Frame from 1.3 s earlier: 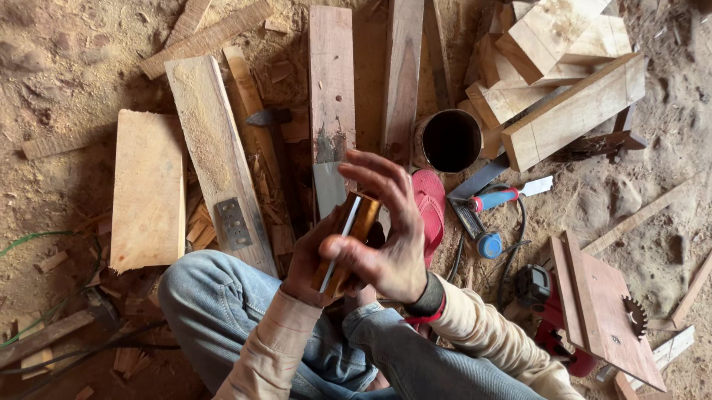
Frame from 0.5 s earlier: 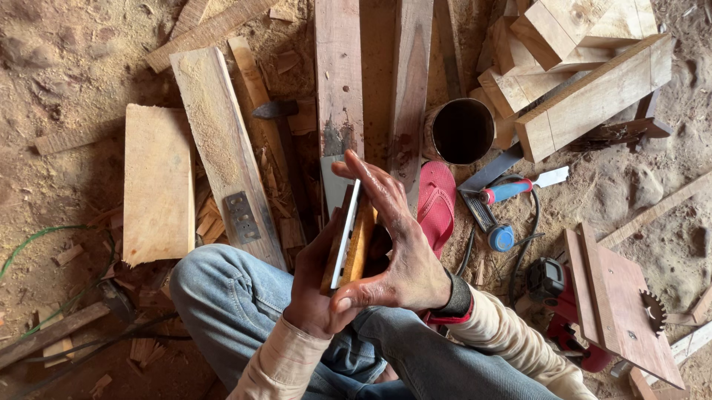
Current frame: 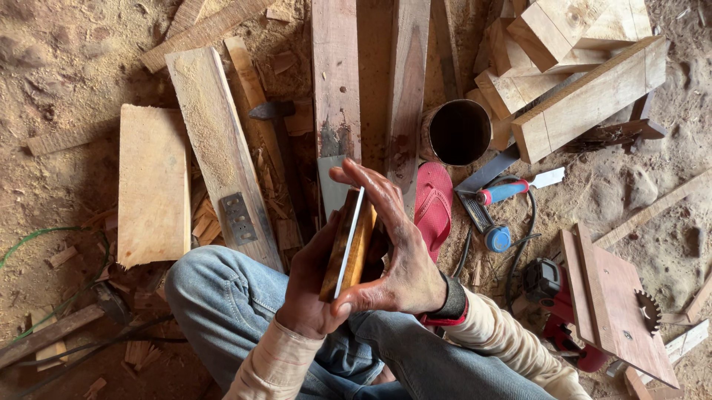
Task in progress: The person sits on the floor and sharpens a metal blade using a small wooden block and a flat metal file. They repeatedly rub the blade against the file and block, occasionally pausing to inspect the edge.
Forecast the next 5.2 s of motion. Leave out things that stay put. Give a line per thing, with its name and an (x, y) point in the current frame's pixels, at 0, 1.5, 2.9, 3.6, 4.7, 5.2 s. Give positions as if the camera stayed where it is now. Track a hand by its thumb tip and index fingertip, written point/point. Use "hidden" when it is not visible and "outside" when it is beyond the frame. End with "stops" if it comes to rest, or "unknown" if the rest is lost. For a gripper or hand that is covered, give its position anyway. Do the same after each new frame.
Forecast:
small orange-brown wooden block: (348, 243) (342, 254) (316, 226) (314, 227) (306, 219) (306, 218)
flat slotted metal blade: (350, 241) (355, 258) (347, 220) (339, 227) (338, 203) (330, 205)
left hand: (329, 227)/(360, 204) (327, 220)/(355, 206) (316, 210)/(307, 177) (303, 206)/(314, 176) (308, 210)/(284, 173) (314, 212)/(292, 182)
right hand: (344, 325)/(357, 169) (353, 258)/(342, 211) (365, 202)/(354, 190) (361, 218)/(350, 195) (352, 228)/(350, 214) (338, 225)/(340, 224)

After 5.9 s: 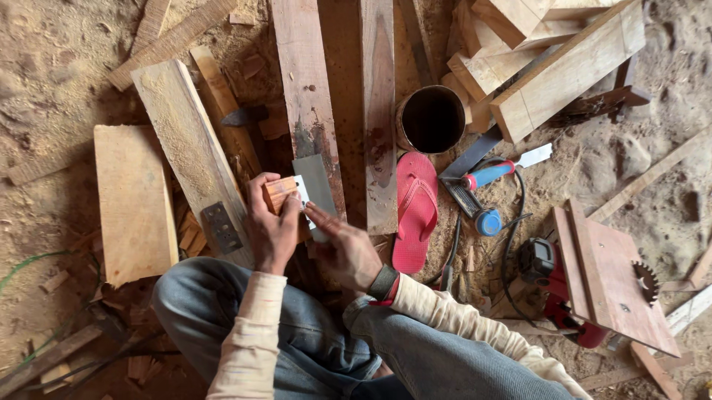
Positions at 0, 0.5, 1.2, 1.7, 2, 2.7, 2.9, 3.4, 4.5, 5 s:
small orange-brown wooden block: (283, 200) (288, 213) (283, 185) (280, 180) (288, 216) (285, 180) (277, 159) (284, 159) (277, 166) (271, 144)
flat slotted metal blade: (304, 200) (310, 211) (304, 186) (303, 181) (312, 215) (307, 181) (303, 162) (309, 161) (303, 170) (298, 147)
left hand: (291, 193)/(274, 176) (303, 208)/(284, 196) (301, 187)/(281, 171) (293, 178)/(276, 167) (302, 210)/(283, 197) (300, 184)/(281, 168) (296, 165)/(272, 148) (298, 160)/(278, 150) (298, 172)/(268, 149) (287, 145)/(266, 131)
right hand: (320, 246)/(313, 206) (327, 277)/(318, 219) (314, 268)/(311, 200) (307, 268)/(309, 191) (320, 301)/(320, 222) (318, 273)/(317, 196) (313, 255)/(313, 173) (313, 251)/(317, 167) (311, 270)/(314, 184) (299, 245)/(307, 158)

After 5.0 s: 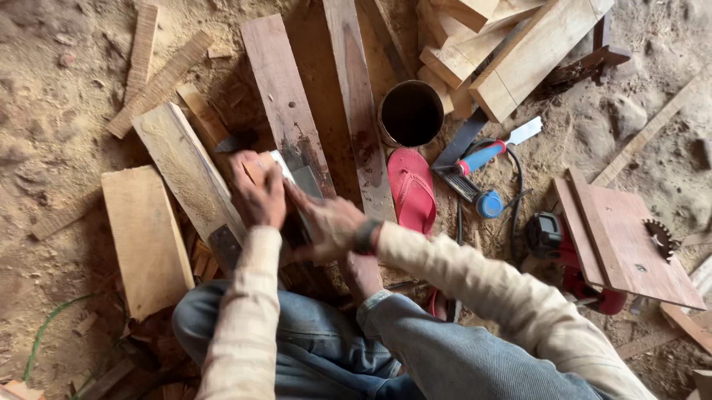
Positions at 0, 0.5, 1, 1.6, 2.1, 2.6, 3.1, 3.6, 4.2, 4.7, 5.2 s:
small orange-brown wooden block: (260, 171) (258, 166) (271, 181) (267, 183) (274, 189) (278, 195) (282, 211) (286, 225) (277, 200) (288, 224) (293, 239)
flat slotted metal blade: (284, 170) (282, 167) (294, 181) (291, 184) (296, 189) (299, 194) (301, 211) (306, 223) (299, 199) (307, 222) (312, 237)
left hand: (275, 169)/(254, 160) (277, 155)/(256, 148) (288, 178)/(268, 169) (279, 179)/(263, 173) (289, 184)/(272, 178) (294, 196)/(273, 187) (298, 209)/(275, 197) (302, 223)/(281, 209) (294, 200)/(262, 184) (305, 222)/(284, 209) (308, 233)/(285, 220)
right hand: (296, 261)/(293, 179) (297, 248)/(288, 164) (304, 270)/(297, 187) (304, 270)/(298, 188) (308, 275)/(303, 194) (312, 284)/(305, 206) (313, 297)/(303, 221) (323, 300)/(311, 220) (313, 287)/(302, 210) (318, 305)/(301, 214) (328, 321)/(309, 229)

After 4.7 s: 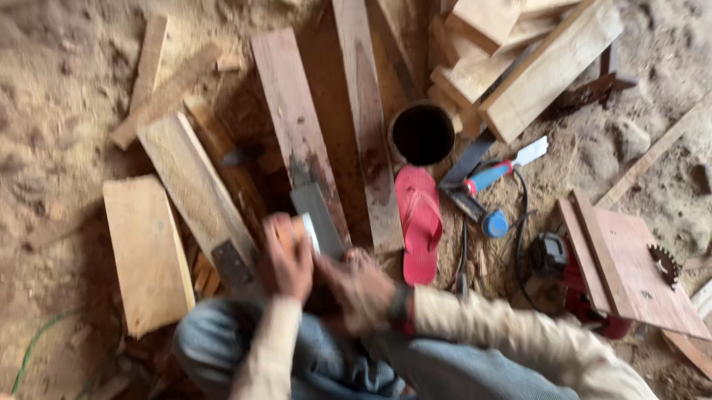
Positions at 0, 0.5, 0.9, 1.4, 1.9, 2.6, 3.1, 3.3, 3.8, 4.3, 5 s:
small orange-brown wooden block: (291, 234) (296, 250) (295, 246) (297, 236) (287, 229) (289, 241) (295, 255) (274, 185) stops
flat slotted metal blade: (311, 233) (317, 249) (316, 247) (317, 237) (309, 230) (308, 241) (314, 255) (296, 192) (294, 185) stops
left hand: (308, 233)/(287, 219) (311, 244)/(289, 230) (313, 245)/(294, 232) (312, 233)/(293, 221) (305, 225)/(285, 212) (308, 238)/(286, 222) (309, 245)/(287, 230) (285, 181)/(266, 172) (285, 177)/(265, 168) (284, 185)/(262, 171) (283, 178)/(266, 168)
right hand: (321, 319)/(307, 227) (331, 335)/(315, 242) (333, 344)/(319, 259) (322, 331)/(316, 247) (327, 325)/(317, 243) (315, 329)/(312, 249) (322, 335)/(311, 241) (305, 276)/(300, 197) (308, 271)/(300, 191) (307, 278)/(301, 201) (305, 275)/(299, 195)

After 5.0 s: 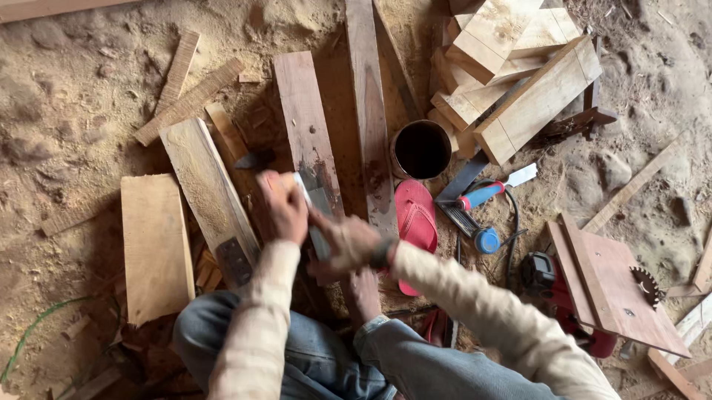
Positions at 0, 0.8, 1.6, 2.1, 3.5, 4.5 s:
small orange-brown wooden block: (284, 189) (305, 253) (279, 187) (287, 182) (305, 253) (308, 264)
flat slotted metal blade: (303, 190) (324, 253) (300, 192) (308, 186) (323, 252) (327, 261)
left hand: (295, 187)/(280, 177) (319, 250)/(300, 239) (296, 182)/(263, 168) (299, 182)/(283, 171) (318, 252)/(299, 237) (322, 260)/(302, 249)
right hand: (312, 275)/(309, 201) (328, 334)/(324, 255) (310, 273)/(304, 199) (313, 265)/(317, 193) (332, 332)/(326, 243) (333, 345)/(331, 254)

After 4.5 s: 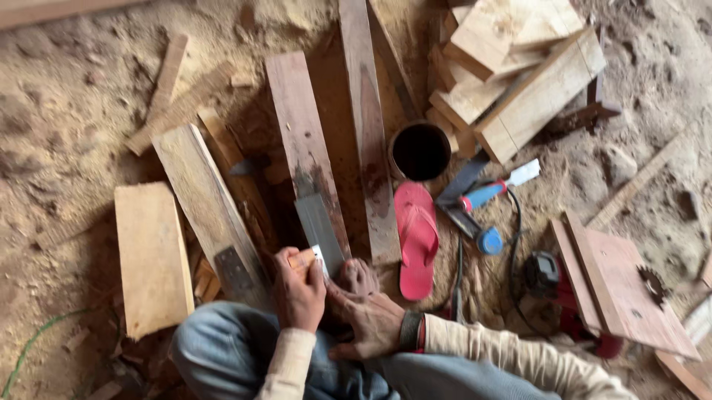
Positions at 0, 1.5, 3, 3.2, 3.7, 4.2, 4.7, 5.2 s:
small orange-brown wooden block: (301, 263) (298, 251) (284, 226) (291, 246) (294, 256) (300, 265) stops
flat slotted metal blade: (320, 262) (318, 251) (306, 226) (311, 244) (313, 255) (318, 265) stops
left hand: (316, 259)/(295, 248) (312, 252)/(292, 240) (303, 223)/(280, 211) (306, 245)/(282, 230) (309, 252)/(288, 240) (313, 260)/(292, 248) stops
right hand: (327, 350)/(322, 261) (327, 344)/(319, 254) (318, 318)/(312, 237) (321, 329)/(309, 242) (324, 340)/(312, 246) (331, 352)/(319, 266) stops

